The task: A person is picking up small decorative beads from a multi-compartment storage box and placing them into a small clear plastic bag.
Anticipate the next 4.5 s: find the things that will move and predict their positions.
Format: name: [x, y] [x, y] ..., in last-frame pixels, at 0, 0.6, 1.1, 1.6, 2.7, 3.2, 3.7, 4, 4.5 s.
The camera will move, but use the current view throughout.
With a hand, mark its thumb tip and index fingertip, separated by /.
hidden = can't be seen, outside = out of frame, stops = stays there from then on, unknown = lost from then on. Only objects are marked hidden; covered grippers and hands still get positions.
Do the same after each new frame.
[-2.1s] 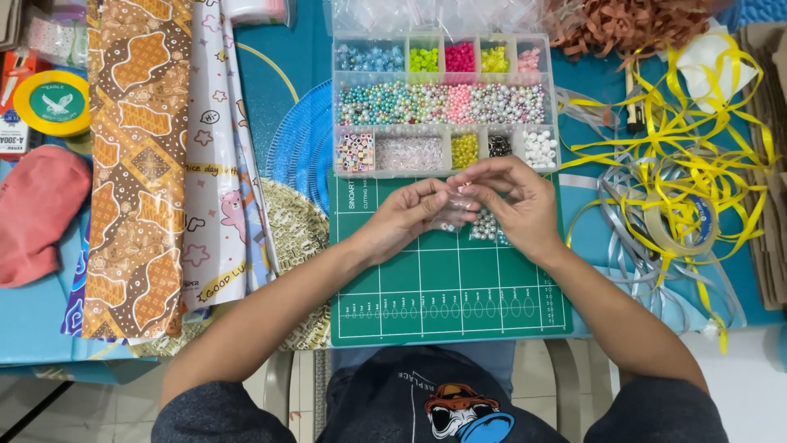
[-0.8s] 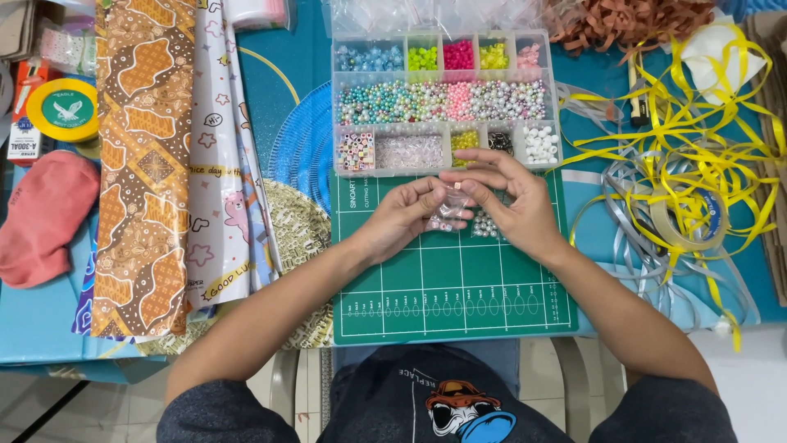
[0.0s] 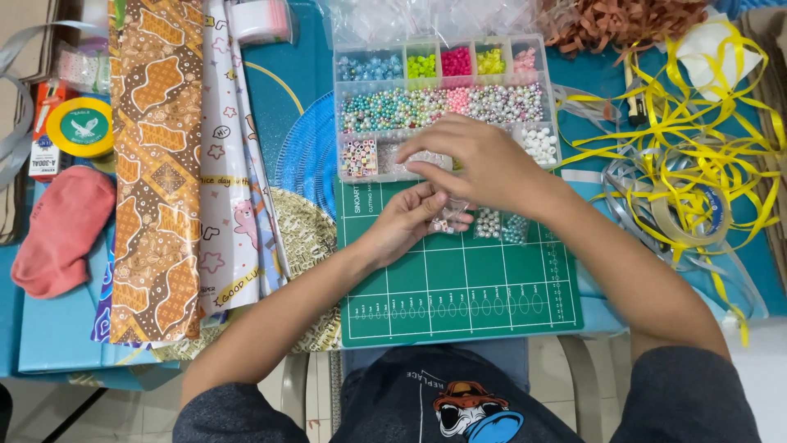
small white letter beads: hidden hidden hidden hidden [472, 184] [459, 189] [457, 193] [457, 193] [466, 186]
left hand: [445, 193]/[459, 195] [445, 204]/[454, 183] [446, 203]/[455, 181] [446, 204]/[453, 179] [447, 193]/[466, 191] stops
right hand: [411, 165]/[402, 160] [347, 146]/[353, 155] [356, 156]/[361, 160] [353, 153]/[361, 164] [478, 185]/[473, 178] [479, 187]/[467, 183] [476, 187]/[466, 186] [476, 187]/[464, 186] [470, 186]/[484, 140]

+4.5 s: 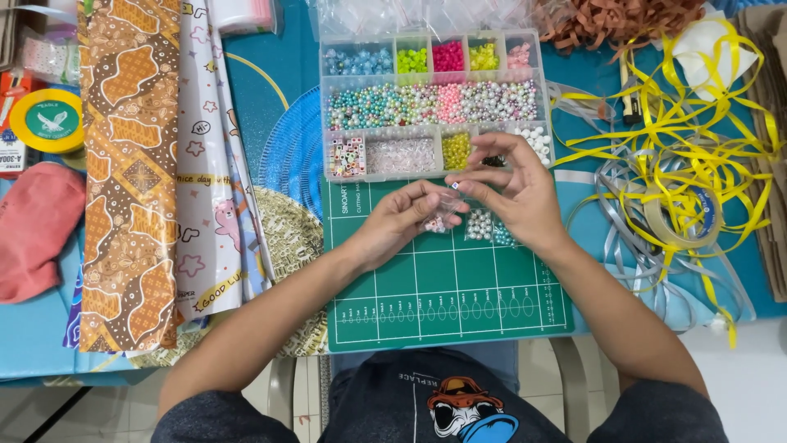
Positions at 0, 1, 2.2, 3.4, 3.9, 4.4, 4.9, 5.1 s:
right hand: [459, 186]/[474, 138] [436, 158]/[420, 143] [355, 164]/[347, 163] [376, 140]/[376, 131] [461, 184]/[456, 179] [467, 191]/[453, 193] [460, 193]/[459, 171] [460, 193]/[459, 170]

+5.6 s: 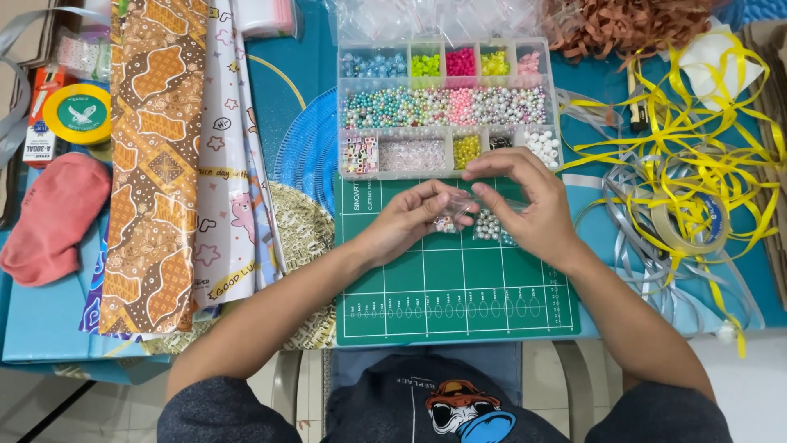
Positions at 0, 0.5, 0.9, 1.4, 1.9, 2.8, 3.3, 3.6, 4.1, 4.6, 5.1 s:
small white letter beads: hidden hidden hidden hidden hidden [363, 168] [362, 166] [362, 162] [457, 136] [470, 185] [472, 185]
left hand: [447, 195]/[464, 196] [447, 195]/[466, 197] [447, 192]/[468, 194] [441, 192]/[461, 191] [445, 191]/[463, 180] [442, 190]/[462, 190] [438, 187]/[462, 188] [437, 184]/[462, 187] [440, 188]/[467, 190] [447, 197]/[468, 199] [447, 194]/[470, 196]
right hand: [474, 185]/[474, 165] [487, 172]/[480, 163] [487, 169]/[478, 164] [360, 156]/[356, 158] [352, 171]/[358, 167] [359, 187]/[373, 167] [361, 184]/[368, 174] [363, 181]/[369, 173] [449, 145]/[446, 134] [464, 189]/[461, 178] [465, 188]/[464, 180]

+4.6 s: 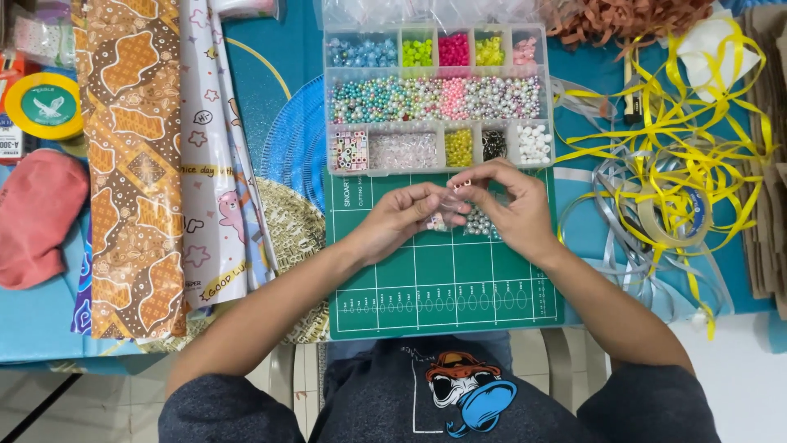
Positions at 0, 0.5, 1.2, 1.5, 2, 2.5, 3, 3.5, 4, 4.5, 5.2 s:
right hand: [456, 189]/[453, 177] [457, 188]/[456, 179] [465, 183]/[450, 172] [455, 191]/[442, 177] [460, 187]/[451, 170] [458, 189]/[458, 161] [451, 174]/[434, 160] [345, 139]/[347, 143] [363, 160]/[363, 159] [352, 163]/[358, 164] [378, 178]/[359, 168]

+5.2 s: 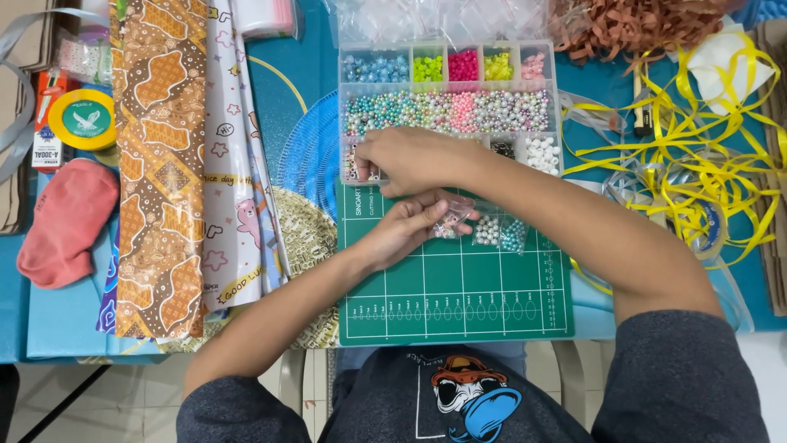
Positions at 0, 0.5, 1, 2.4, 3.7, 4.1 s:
small clear plastic bag with letter beads: [451, 219] [452, 220] [450, 220] [457, 223] [460, 231] [450, 241]
left hand: [445, 201]/[469, 202] [446, 201]/[470, 201] [446, 200]/[470, 201] [456, 209]/[472, 206] [421, 196]/[437, 175] [428, 200]/[445, 186]
right hand: [389, 190]/[371, 181] [380, 193]/[369, 182] [362, 184]/[377, 185] [473, 208]/[461, 198] [456, 236]/[460, 231] [447, 245]/[452, 238]

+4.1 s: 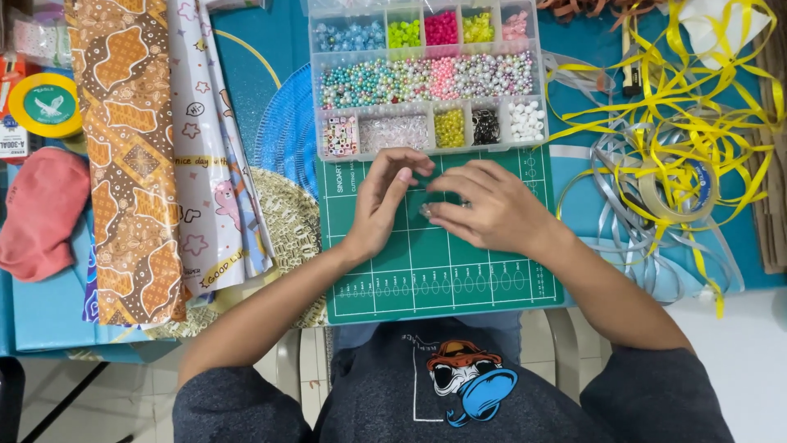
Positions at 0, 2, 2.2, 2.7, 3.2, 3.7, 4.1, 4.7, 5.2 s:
small clear plastic bag with letter beads: [429, 210] [476, 221] stops
small empty clear plastic bag: hidden hidden hidden outside [442, 18] [453, 184] [449, 185] [445, 183] [447, 189]
right hand: [427, 216]/[432, 208] [472, 182]/[469, 172] [470, 185]/[465, 176] [466, 185]/[461, 180] [494, 147]/[489, 130] [474, 167]/[474, 151] [467, 175]/[465, 168] [459, 185]/[459, 176] [461, 178]/[457, 174]

